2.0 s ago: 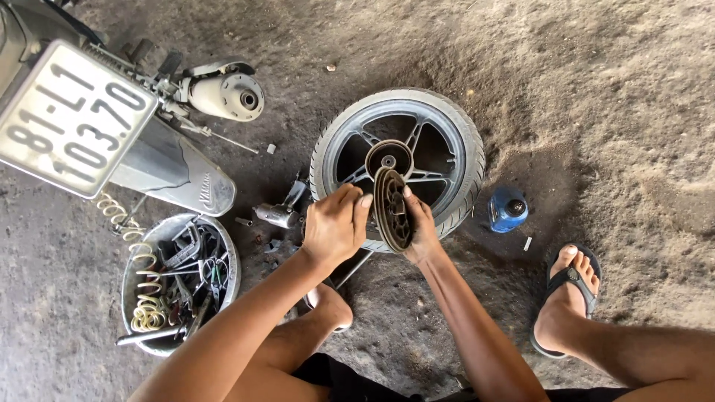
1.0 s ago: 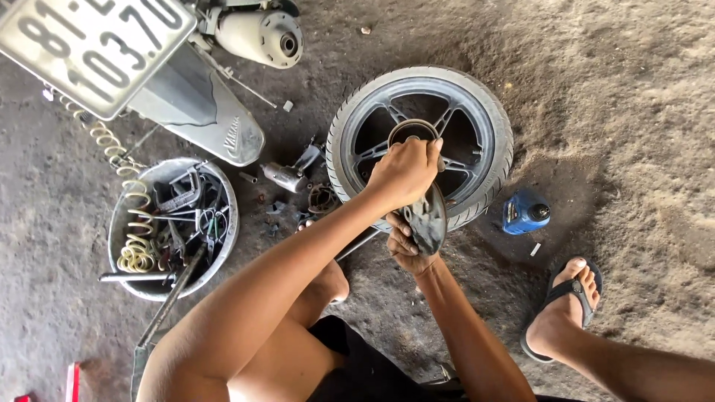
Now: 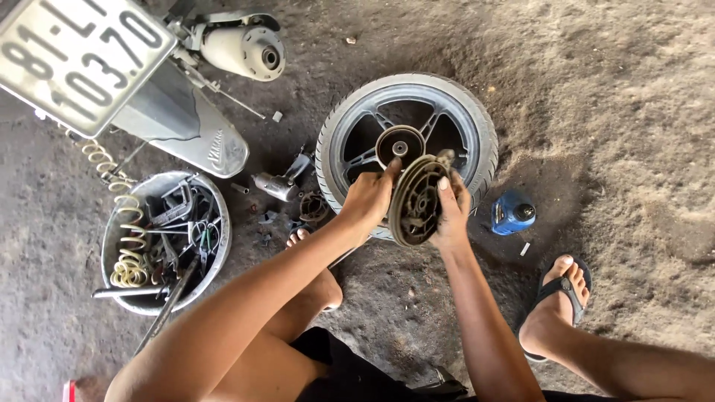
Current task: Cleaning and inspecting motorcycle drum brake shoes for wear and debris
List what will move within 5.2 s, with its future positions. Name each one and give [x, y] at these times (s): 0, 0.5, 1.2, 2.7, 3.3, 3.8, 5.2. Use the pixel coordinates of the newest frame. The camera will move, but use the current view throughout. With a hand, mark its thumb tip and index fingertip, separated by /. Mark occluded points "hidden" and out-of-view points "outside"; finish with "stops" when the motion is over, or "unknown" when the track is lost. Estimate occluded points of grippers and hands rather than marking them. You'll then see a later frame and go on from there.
round metal drum brake backing plate with lever: [419, 201] [411, 207] [415, 217] [410, 187] [410, 199] [418, 176] [423, 166]
blue plastic oil bottle: [512, 213] [512, 213] [512, 213] [512, 213] [514, 198] [555, 138] [550, 141]
left hand: [401, 170]/[399, 197] [395, 148]/[398, 190] [415, 169]/[409, 199] [408, 191]/[405, 182] [392, 202]/[397, 192] [400, 178]/[404, 170] [401, 176]/[405, 165]
right hand: [427, 168]/[431, 165] [427, 191]/[407, 191] [431, 190]/[410, 194] [502, 247]/[478, 236] [532, 193]/[513, 191] [544, 159]/[535, 156] [527, 155]/[547, 158]

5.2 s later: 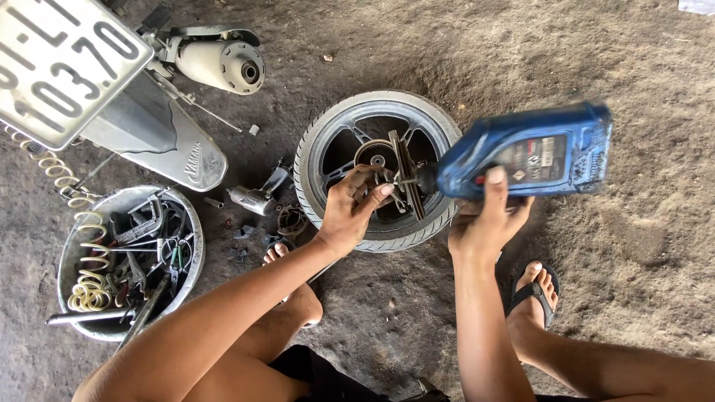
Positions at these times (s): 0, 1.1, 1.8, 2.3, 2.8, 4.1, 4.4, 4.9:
round metal drum brake backing plate with lever: [407, 176] [404, 189] [402, 204] [410, 207] [405, 205] [412, 210] [403, 207] [393, 197]
blue plastic oil bottle: [523, 153] [495, 222] stops
left hand: [386, 186]/[389, 176] [388, 198]/[392, 188] [397, 204]/[390, 210] [411, 216]/[401, 209] [400, 200]/[386, 209] [393, 205]/[399, 199] [390, 187]/[385, 190] [373, 164]/[367, 173]
right hand: [503, 166]/[520, 168] [446, 184]/[424, 191] [409, 198]/[410, 158] [423, 175]/[397, 179] [419, 177]/[393, 171] [421, 190]/[400, 204] [428, 184]/[381, 193] [382, 211]/[386, 196]

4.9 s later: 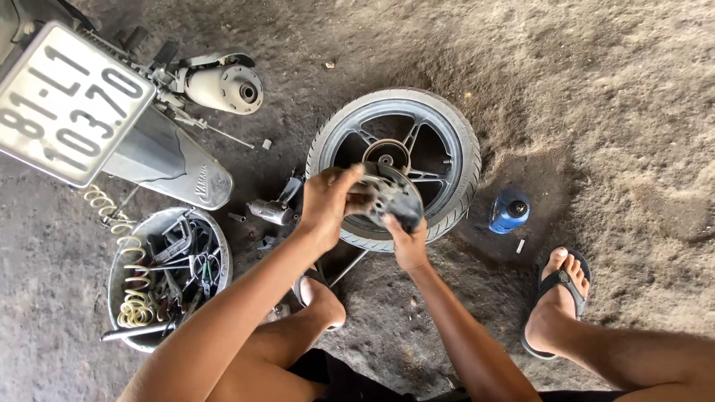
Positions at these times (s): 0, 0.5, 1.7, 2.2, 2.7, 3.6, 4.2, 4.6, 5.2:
round metal drum brake backing plate with lever: [391, 198] [381, 200] [381, 201] [379, 200] stops
left hand: [364, 168]/[361, 177] [357, 192]/[342, 179] [358, 199]/[340, 191] [359, 210]/[351, 212] [334, 197]/[326, 188] [343, 207]/[337, 205] [343, 203]/[333, 203] [352, 216]/[343, 213] [357, 219]/[350, 216]
right hand: [383, 212]/[386, 196] [379, 194]/[381, 207] [379, 205]/[396, 226] stops

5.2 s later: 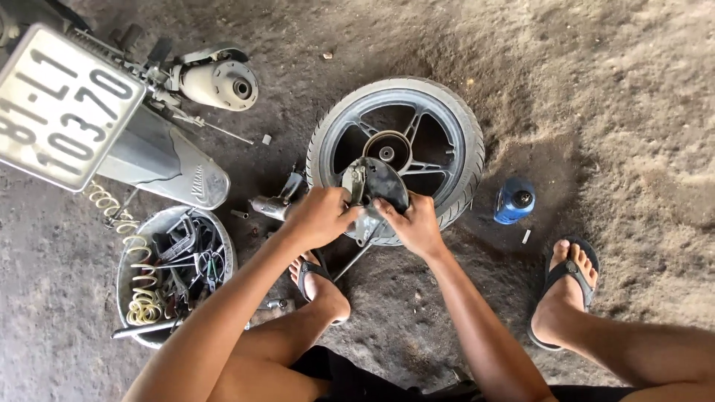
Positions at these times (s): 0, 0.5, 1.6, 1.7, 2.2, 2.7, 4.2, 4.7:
left hand: [357, 217]/[350, 214] [359, 216]/[351, 210] [349, 163]/[344, 161] [353, 163]/[341, 151] [365, 188]/[369, 175] [346, 152]/[342, 177] [370, 187]/[355, 218] [366, 197]/[360, 235]
right hand: [374, 203]/[393, 227] [375, 201]/[394, 224] [376, 205]/[384, 197] [375, 206]/[384, 199] [370, 208]/[378, 208] [372, 218]/[381, 221] [372, 203]/[387, 224] [375, 217]/[383, 212]

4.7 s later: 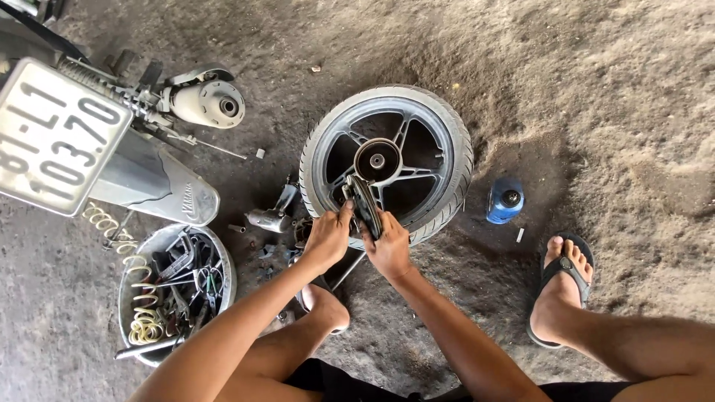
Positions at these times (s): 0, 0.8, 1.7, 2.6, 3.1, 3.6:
round metal drum brake backing plate with lever: [364, 207] [363, 208] [371, 204] [338, 221] [335, 226] [340, 218]
left hand: [350, 205]/[348, 243] [372, 214]/[344, 187] [351, 227]/[330, 175] [300, 169]/[310, 204] [304, 167]/[316, 195] [301, 165]/[309, 184]
right hand: [362, 224]/[369, 218] [376, 214]/[367, 230] [398, 193]/[384, 216] [338, 242]/[348, 227] [330, 246]/[344, 229] [336, 237]/[347, 221]

